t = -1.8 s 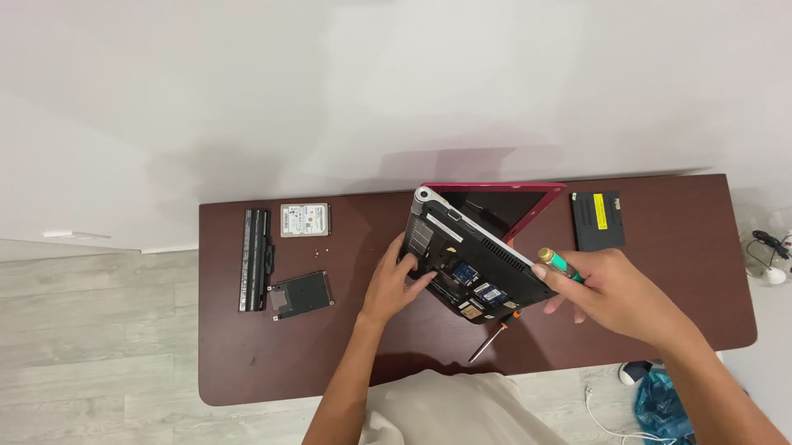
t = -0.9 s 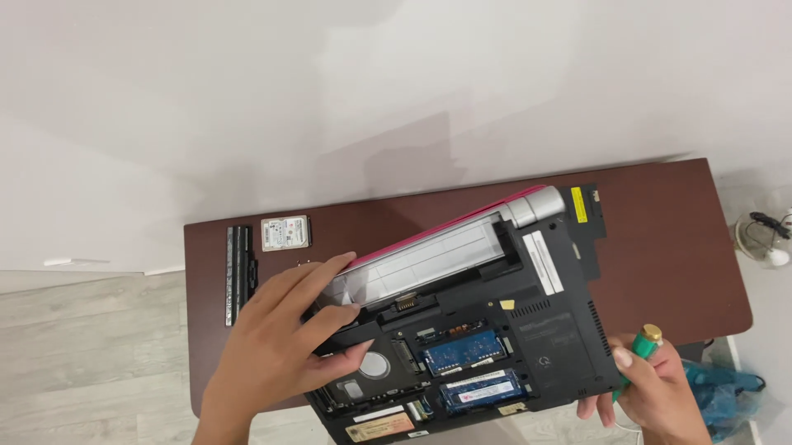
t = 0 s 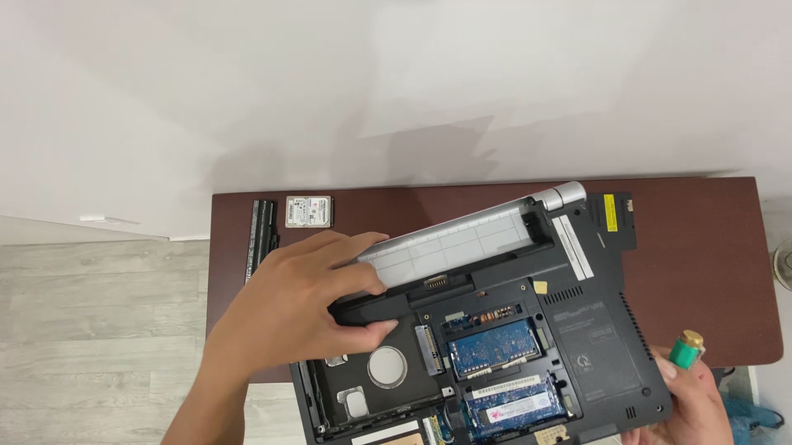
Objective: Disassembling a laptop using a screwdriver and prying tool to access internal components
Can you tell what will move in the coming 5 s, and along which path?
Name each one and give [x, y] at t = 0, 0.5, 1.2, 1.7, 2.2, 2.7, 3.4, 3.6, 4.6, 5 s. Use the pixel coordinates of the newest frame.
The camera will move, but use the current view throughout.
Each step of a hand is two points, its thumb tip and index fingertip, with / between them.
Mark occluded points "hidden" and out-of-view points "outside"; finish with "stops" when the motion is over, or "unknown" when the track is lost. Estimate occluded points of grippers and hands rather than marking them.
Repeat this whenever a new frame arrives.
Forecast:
pink VAIO laptop: [476, 334] [469, 337] [467, 327] [466, 319] [449, 307] [438, 272] [436, 265] [439, 267] [415, 289] [409, 319]
green screwdriver with gold cap: [677, 366] [656, 350] [646, 347] [627, 348] [591, 318] [546, 286] [537, 291] [540, 293] [531, 299] [471, 312]
left hand: [386, 320]/[370, 299] [391, 309]/[359, 291] [389, 301]/[364, 284] [406, 302]/[376, 292] [406, 289]/[383, 275] [397, 262]/[394, 245] [352, 228]/[355, 208] [350, 287]/[334, 254] [318, 258]/[310, 227] [348, 268]/[364, 238]
right hand: [657, 355]/[636, 360] [643, 335]/[611, 345] [636, 330]/[589, 340] [616, 323]/[574, 331] [567, 295]/[546, 298] [531, 271]/[520, 271] [518, 271]/[506, 283] [522, 276]/[511, 288] [518, 281]/[501, 293] [455, 298]/[455, 309]

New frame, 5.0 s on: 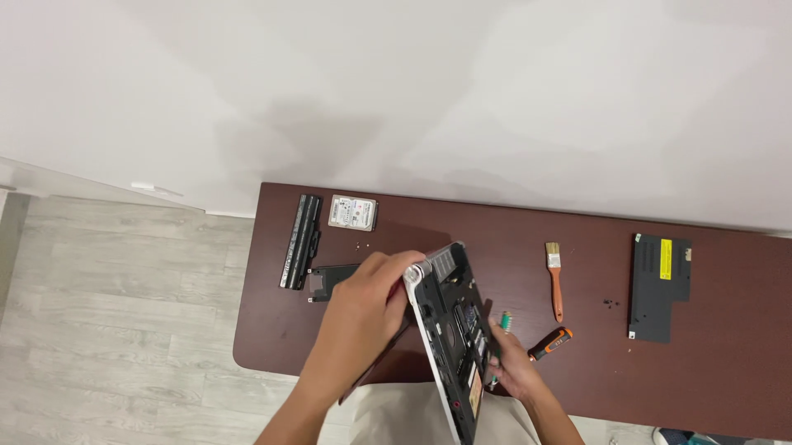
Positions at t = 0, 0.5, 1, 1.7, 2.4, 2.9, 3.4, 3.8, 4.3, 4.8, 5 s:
pink VAIO laptop: [445, 340] [455, 359] [467, 352] [466, 345] [460, 347] [460, 345] [464, 337] [468, 331] stops
green screwdriver with gold cap: [502, 337] [489, 345] [504, 302] [504, 294] [569, 380] [551, 374] [478, 382] [522, 393] [526, 410] outside outside
left hand: [403, 288]/[424, 260] [430, 307]/[448, 290] [446, 302]/[471, 281] [445, 296]/[471, 275] [475, 321]/[470, 286] [471, 317]/[475, 284] [468, 305]/[476, 283] [468, 306]/[476, 280] [468, 305]/[474, 280] [470, 306]/[475, 281] [478, 322]/[475, 280]
right hand: [487, 321]/[486, 332] [471, 340]/[475, 360] [461, 329]/[459, 271] [471, 321]/[465, 268] [555, 376]/[539, 371] [532, 373]/[522, 363] [484, 390]/[467, 384] [525, 400]/[507, 389] [528, 414]/[514, 406] outside outside

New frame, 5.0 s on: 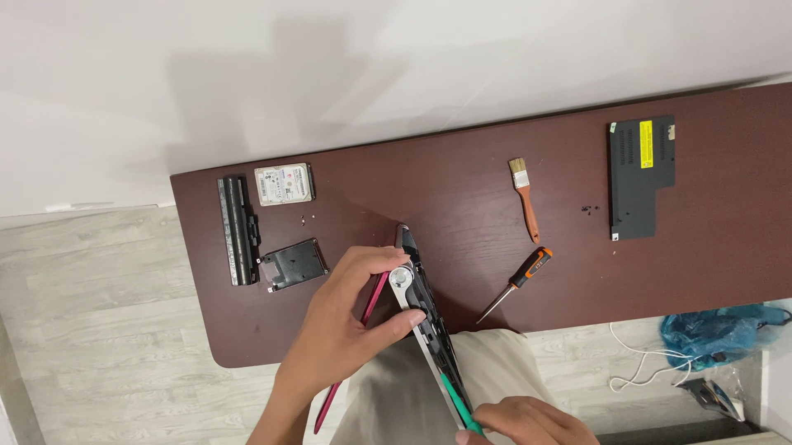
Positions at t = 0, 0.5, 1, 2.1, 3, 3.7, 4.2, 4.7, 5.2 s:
pink VAIO laptop: [411, 334] [413, 332] [409, 336] [407, 350] [411, 341] [418, 341] [408, 333] [405, 333] [417, 328]
green screwdriver with gold cap: [470, 424] [453, 412] [468, 410] [505, 400] [467, 422] [501, 363] [438, 389] [371, 382] [355, 374]
left hand: [419, 314]/[406, 265] [421, 314]/[406, 261] [414, 313]/[406, 266] [419, 314]/[417, 260] [403, 299]/[409, 263] [419, 319]/[408, 265] [412, 318]/[408, 267] [421, 313]/[415, 266] [421, 318]/[417, 268]
right hand: [463, 426]/[479, 422] [461, 418]/[438, 411] [457, 399]/[447, 398] [486, 396]/[471, 388] [450, 419]/[453, 411] [475, 357]/[466, 344] [422, 375]/[424, 364] [403, 361]/[384, 360] [369, 343]/[364, 359]

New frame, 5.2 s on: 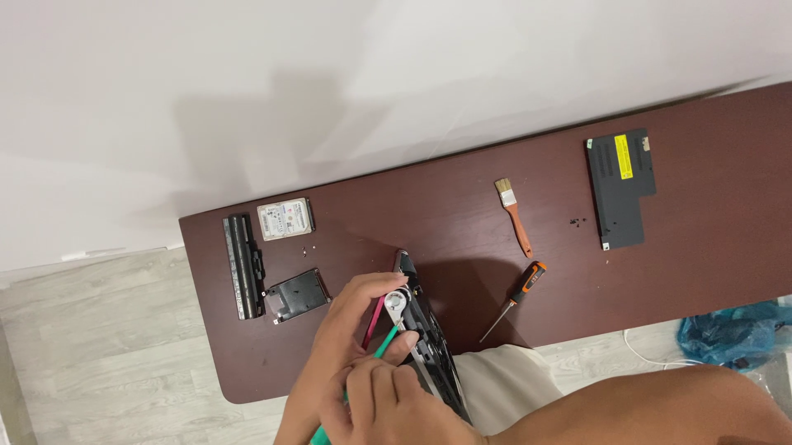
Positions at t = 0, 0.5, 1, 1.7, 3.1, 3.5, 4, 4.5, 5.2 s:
pink VAIO laptop: [408, 342] [410, 337] [415, 330] [430, 328] [367, 380] [364, 392] [377, 382] [380, 350] [364, 344]
green screwdriver with gold cap: [353, 389] [368, 382] [363, 380] [363, 366] [398, 327] [402, 352] [413, 349] [430, 383] [425, 396]
left hand: [413, 333]/[405, 285] [387, 336]/[408, 285] [407, 332]/[407, 282] [402, 344]/[413, 282] [346, 367]/[344, 315] [352, 406]/[350, 352] [370, 426]/[345, 347] outside/[370, 378] [387, 432]/[350, 415]
right hand: [364, 359]/[360, 375] [406, 353]/[378, 360] [392, 351]/[371, 369] [403, 343]/[370, 389] [368, 357]/[362, 337] [374, 379]/[366, 361] [384, 367]/[391, 369] [396, 391]/[403, 386] [391, 395]/[391, 390]

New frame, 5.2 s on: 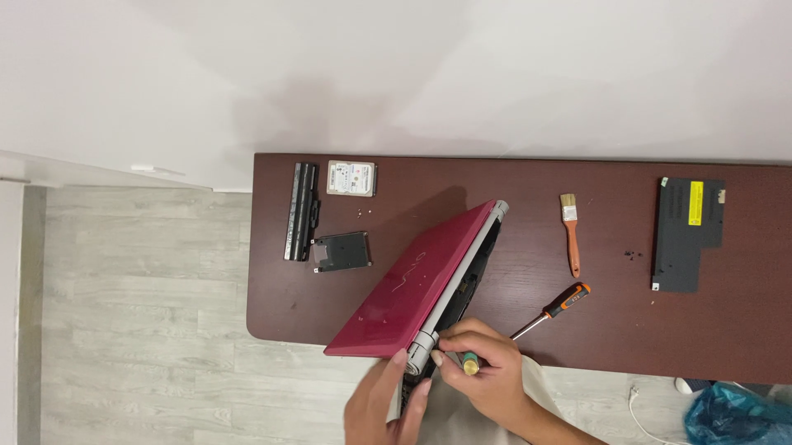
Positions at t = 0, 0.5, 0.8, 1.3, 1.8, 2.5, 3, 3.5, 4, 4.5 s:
pink VAIO laptop: [423, 297] [424, 296] [422, 294] [416, 290] [414, 285] [427, 288] [433, 290] [430, 286] [438, 293] [458, 275]
green screwdriver with gold cap: [470, 361] [532, 310] [494, 289] [485, 294] [457, 282] [424, 269] [420, 273] [497, 284] [574, 268] [554, 263]
left hand: [427, 382]/[401, 354] [398, 376]/[394, 337] [404, 375]/[401, 339] [405, 374]/[404, 341] [403, 374]/[403, 344] [409, 376]/[413, 346] [398, 374]/[410, 346] [394, 368]/[404, 345] [430, 371]/[404, 345] [468, 310]/[451, 282]
right hand: [435, 352]/[438, 347] [546, 307]/[494, 318] [489, 291]/[476, 298] [482, 300]/[468, 315] [447, 290]/[443, 310] [410, 257]/[423, 281] [406, 261]/[421, 277] [501, 275]/[491, 292] [560, 264]/[557, 239] [549, 239]/[541, 226]

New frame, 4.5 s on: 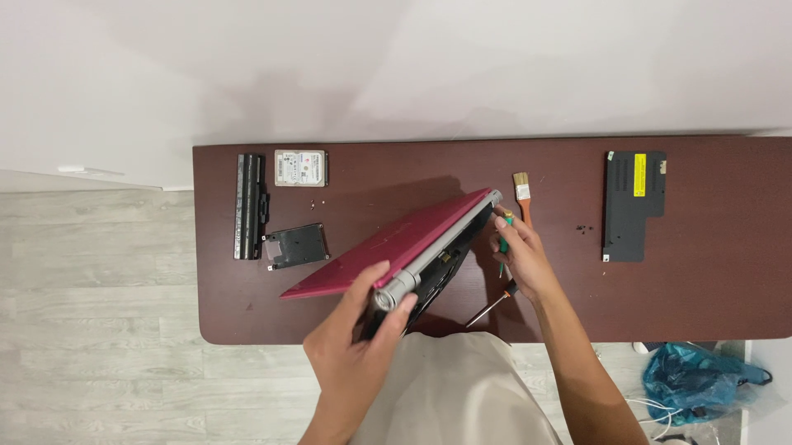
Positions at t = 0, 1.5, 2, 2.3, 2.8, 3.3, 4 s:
pink VAIO laptop: [406, 262] [468, 312] [468, 314] [469, 312] [466, 298] [452, 258] [444, 225]
green screwdriver with gold cap: [505, 242] hidden hidden hidden [617, 244] [599, 260] [573, 251]
left hand: [408, 299]/[389, 271] [266, 316]/[270, 270] [263, 311]/[269, 266] [280, 296]/[277, 258] [320, 276]/[312, 245] [312, 281]/[312, 270] [324, 255]/[320, 234]

